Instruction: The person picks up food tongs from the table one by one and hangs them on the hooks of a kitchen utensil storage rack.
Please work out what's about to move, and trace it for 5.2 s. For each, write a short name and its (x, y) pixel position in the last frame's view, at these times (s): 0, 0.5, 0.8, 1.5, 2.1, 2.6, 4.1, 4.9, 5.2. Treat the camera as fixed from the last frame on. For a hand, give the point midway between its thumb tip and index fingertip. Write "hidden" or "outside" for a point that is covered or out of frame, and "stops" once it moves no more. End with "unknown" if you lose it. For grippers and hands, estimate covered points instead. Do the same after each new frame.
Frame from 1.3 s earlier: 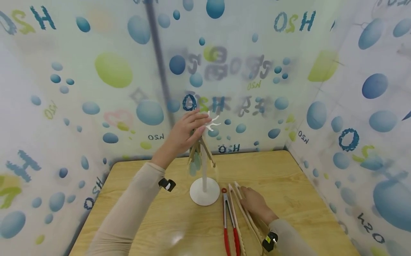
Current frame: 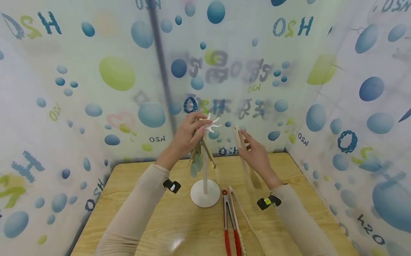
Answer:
beige plastic tongs: (247, 160) (232, 138) (228, 137) (226, 135) (221, 137) (216, 138) (214, 141) (215, 147) (214, 148)
right hand: (236, 139) (222, 122) (217, 121) (215, 121) (212, 123) (210, 123) (207, 127) stops

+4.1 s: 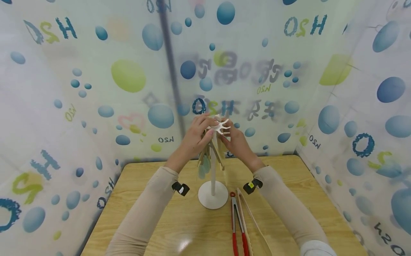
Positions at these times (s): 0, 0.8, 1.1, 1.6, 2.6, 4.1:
beige plastic tongs: (223, 142) (224, 148) (223, 150) (221, 150) stops
beige tongs with toothed tips: (253, 226) (253, 226) (253, 226) (253, 226) (253, 226) (256, 206)
right hand: (216, 129) (216, 130) (216, 131) (215, 132) (238, 186) (245, 174)

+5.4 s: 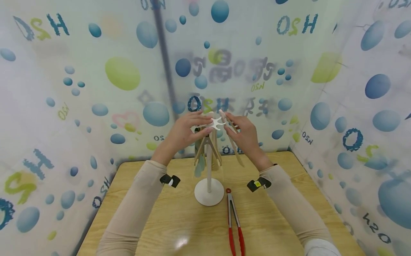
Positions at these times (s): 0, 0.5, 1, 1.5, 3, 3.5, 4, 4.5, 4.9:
beige tongs with toothed tips: (232, 138) (229, 139) (225, 144) stops
right hand: (221, 120) (220, 122) (218, 123) (217, 123) (230, 139) (233, 181) (227, 199) stops

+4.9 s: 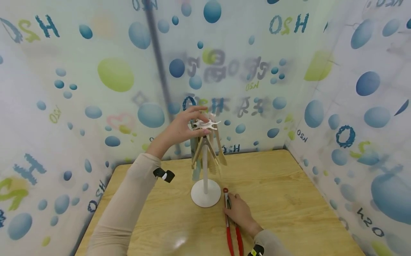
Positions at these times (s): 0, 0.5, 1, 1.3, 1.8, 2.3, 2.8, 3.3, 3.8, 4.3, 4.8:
red and steel tongs: (232, 222) (233, 221) (239, 202) (245, 178) (240, 152) (238, 149) (232, 148) (228, 149) (225, 150) (222, 150) (219, 150)
right hand: (223, 201) (225, 199) (233, 178) (238, 159) (232, 139) (228, 137) (225, 137) (222, 139) (220, 139) stops

